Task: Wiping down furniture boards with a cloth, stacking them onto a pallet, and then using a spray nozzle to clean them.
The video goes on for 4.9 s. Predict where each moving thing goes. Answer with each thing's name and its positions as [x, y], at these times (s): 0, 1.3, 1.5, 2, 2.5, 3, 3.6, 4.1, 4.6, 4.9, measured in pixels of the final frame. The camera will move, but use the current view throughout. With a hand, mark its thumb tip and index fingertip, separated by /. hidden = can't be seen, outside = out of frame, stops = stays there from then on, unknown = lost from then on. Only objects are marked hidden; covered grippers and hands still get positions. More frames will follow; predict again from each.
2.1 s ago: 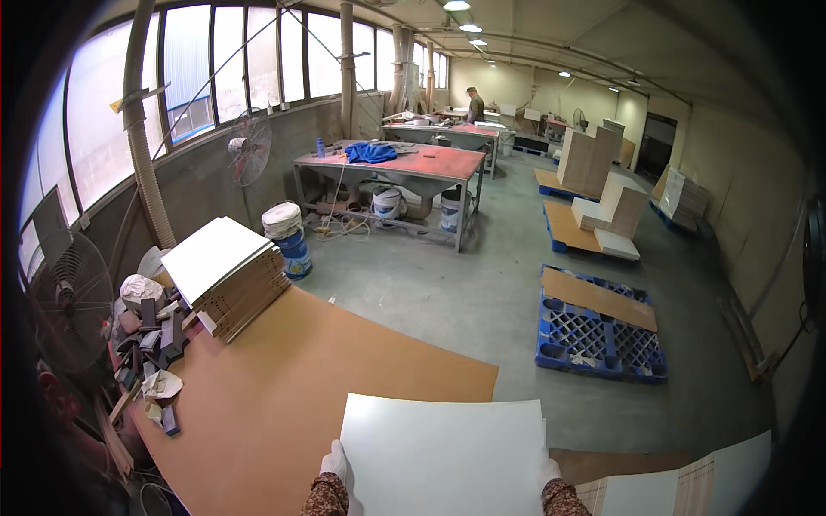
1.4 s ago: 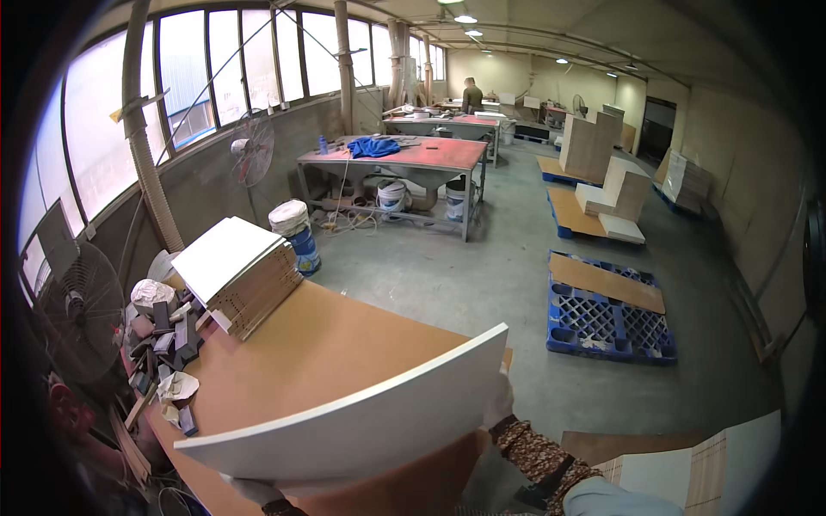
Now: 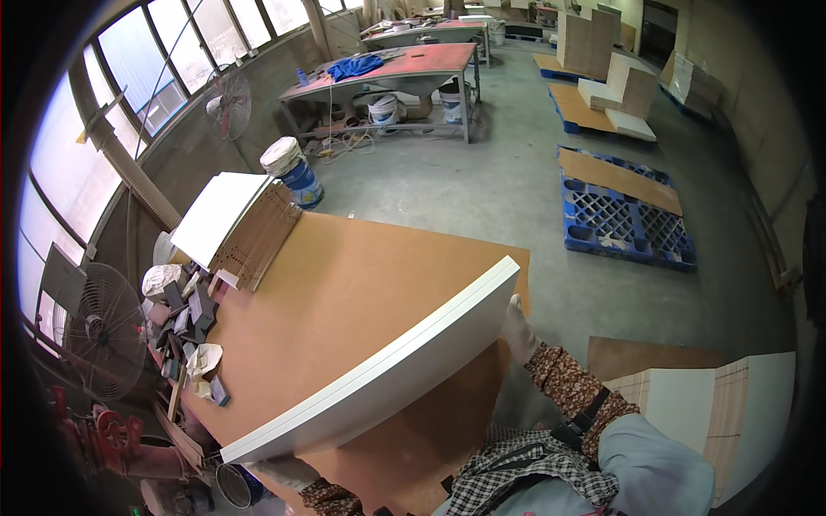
pair of large white boards: [394, 381] [406, 367] [433, 348] [622, 372] [634, 466] [635, 462] [643, 449] [661, 441] stops
left hand: [254, 459]/[242, 448] [301, 432]/[303, 416] [310, 411]/[320, 395] [508, 309]/[498, 328] [642, 375]/[612, 385] [642, 379]/[614, 389] [635, 378]/[611, 372] [640, 367]/[625, 370] [653, 370]/[648, 374] [649, 366]/[639, 369]
right hand: [506, 307]/[499, 300] [535, 303]/[520, 303] [593, 311]/[579, 302] [679, 449]/[660, 449] outside outside outside outside outside/[605, 515] [609, 513]/[612, 509]

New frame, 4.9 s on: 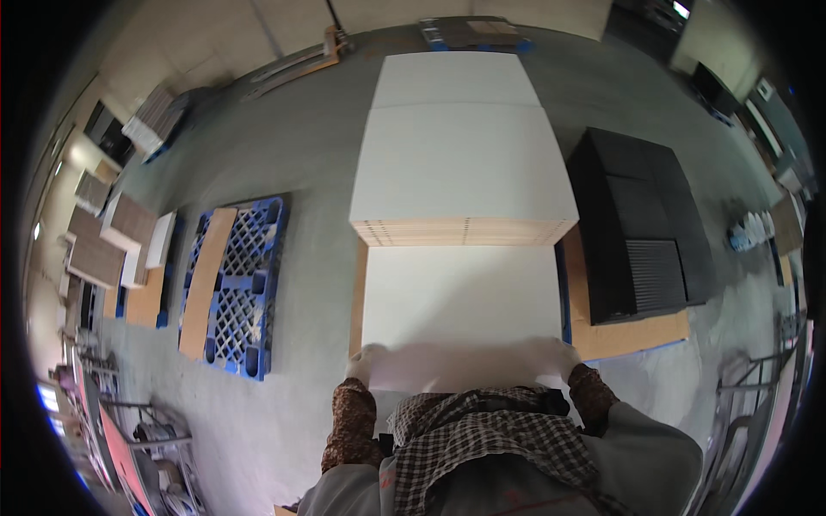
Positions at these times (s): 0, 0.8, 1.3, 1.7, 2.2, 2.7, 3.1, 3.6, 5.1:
left hand: [369, 346]/[375, 351] [355, 410]/[365, 416] [379, 466]/[390, 471] [361, 454]/[385, 454] [391, 478]/[390, 460] outside/[266, 502] outside/[260, 501] outside [112, 409]/[120, 401]
right hand: [547, 351]/[543, 344] [566, 406]/[557, 417] [555, 405]/[541, 412] [467, 403]/[457, 408] [378, 422]/[384, 426] [323, 376]/[324, 383] [323, 396]/[297, 417] [236, 473]/[237, 477] [107, 364]/[108, 373]

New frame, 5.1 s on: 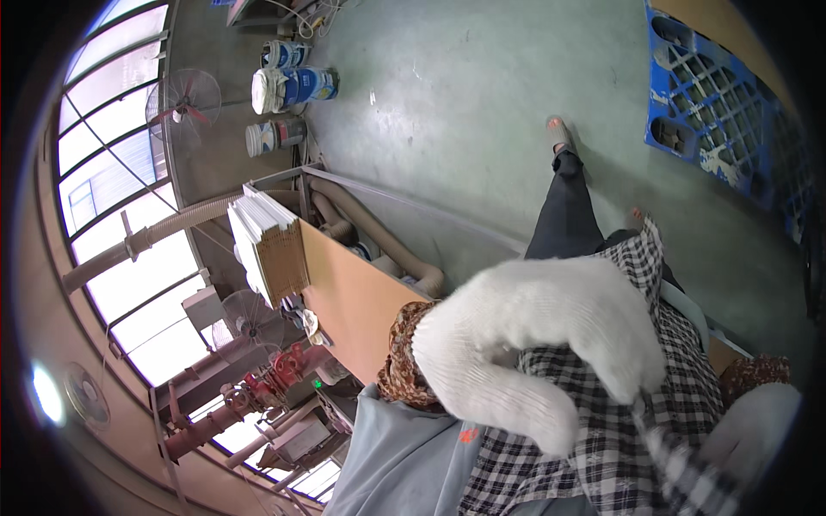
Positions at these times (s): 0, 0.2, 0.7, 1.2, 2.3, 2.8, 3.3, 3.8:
left hand: [540, 464]/[613, 407] [412, 157]/[513, 112] outside outside unknown
right hand: [705, 505]/[669, 514] [778, 362]/[733, 369] outside [706, 89]/[708, 90] unknown

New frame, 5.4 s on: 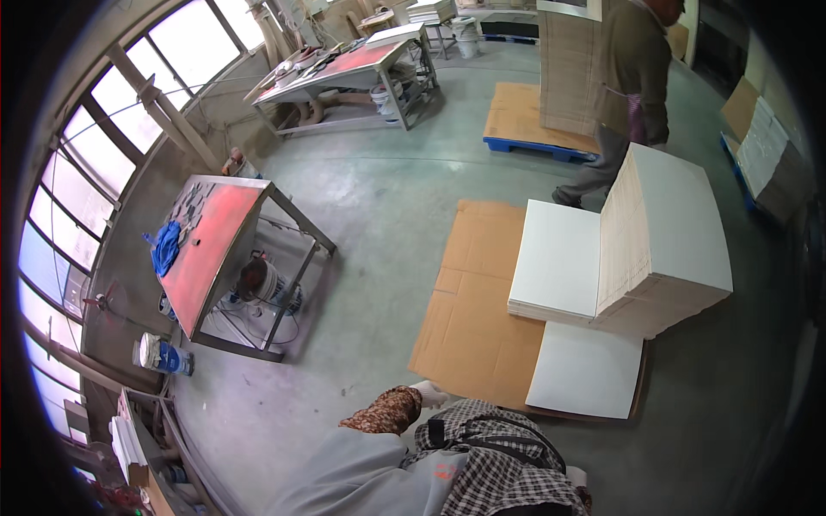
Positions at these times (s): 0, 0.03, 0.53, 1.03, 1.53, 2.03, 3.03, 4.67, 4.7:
left hand: [448, 399]/[442, 403] [448, 398]/[442, 402] [455, 387]/[450, 394] [475, 402]/[468, 408] [478, 414]/[470, 419] [477, 410]/[471, 416] [481, 408]/[475, 416] [478, 413]/[470, 417] [478, 415]/[469, 417]
right hand: [559, 472]/[560, 471] [561, 471]/[562, 472] [573, 452]/[572, 453] [591, 453]/[594, 453] [592, 452]/[593, 449] [590, 457]/[591, 456] [589, 454]/[588, 454] [577, 461]/[578, 459] [576, 463]/[578, 461]

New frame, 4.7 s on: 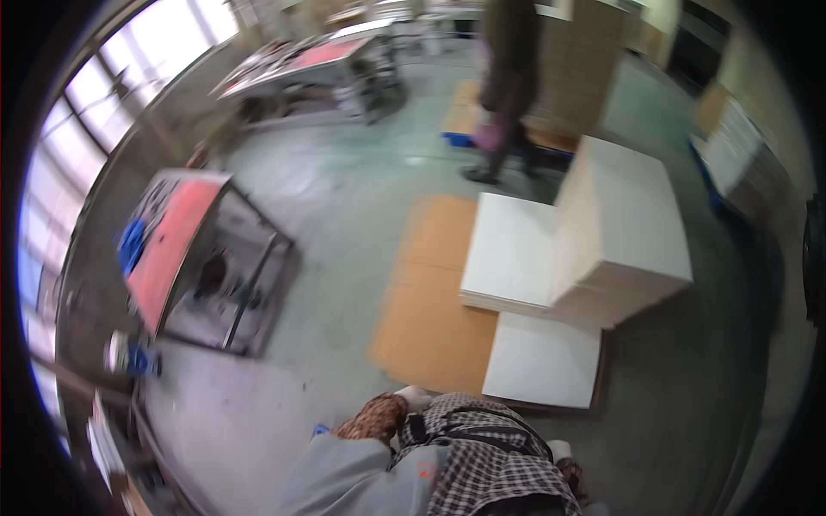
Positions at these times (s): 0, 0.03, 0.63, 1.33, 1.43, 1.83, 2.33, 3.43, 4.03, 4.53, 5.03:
small bunch of white boards: [543, 360] [543, 360] [543, 360] [543, 360] [543, 360] [543, 360] [543, 360] [543, 360] [536, 360] [538, 374] [532, 383]
left hand: [433, 403]/[425, 407] [433, 405]/[425, 408] [418, 396]/[411, 399] [412, 392]/[405, 399] [415, 397]/[408, 403] [446, 416]/[439, 424] [457, 420]/[450, 427] [498, 385]/[467, 379] [494, 377]/[477, 386] [501, 403]/[484, 413] [528, 350]/[504, 351]
right hand: [540, 452]/[542, 450] [539, 453]/[541, 451] [524, 445]/[525, 448] [514, 474]/[512, 477] [515, 476]/[514, 479] [537, 482]/[534, 485] [575, 459]/[579, 460] [594, 396]/[596, 402] [590, 385]/[591, 391] [597, 389]/[599, 395] [631, 362]/[635, 364]

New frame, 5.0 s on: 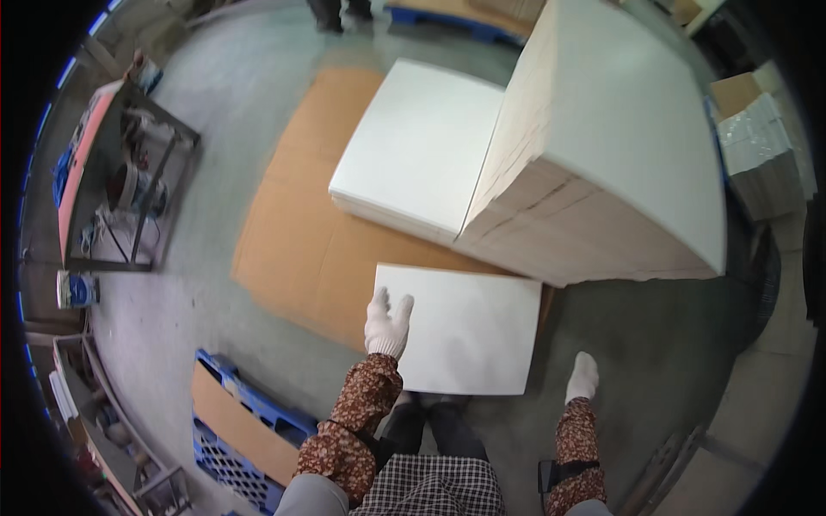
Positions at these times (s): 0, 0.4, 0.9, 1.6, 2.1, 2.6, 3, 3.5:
white boards with drilled edges: [626, 123] [630, 118] [629, 143] [622, 257] [605, 249] [608, 348] [549, 359] [515, 393]
left hand: [409, 300]/[378, 291] [555, 173]/[520, 152] [562, 166]/[536, 178] [585, 309]/[556, 302] [530, 391]/[506, 373] outside/[429, 503] outside/[397, 507] [395, 515]/[395, 503]
right hand: [582, 353]/[587, 354] [714, 282]/[703, 275] [712, 257]/[700, 259] [709, 324]/[685, 325] [682, 326]/[683, 300] [637, 432]/[651, 399] [635, 402]/[630, 386] [606, 403]/[590, 395]

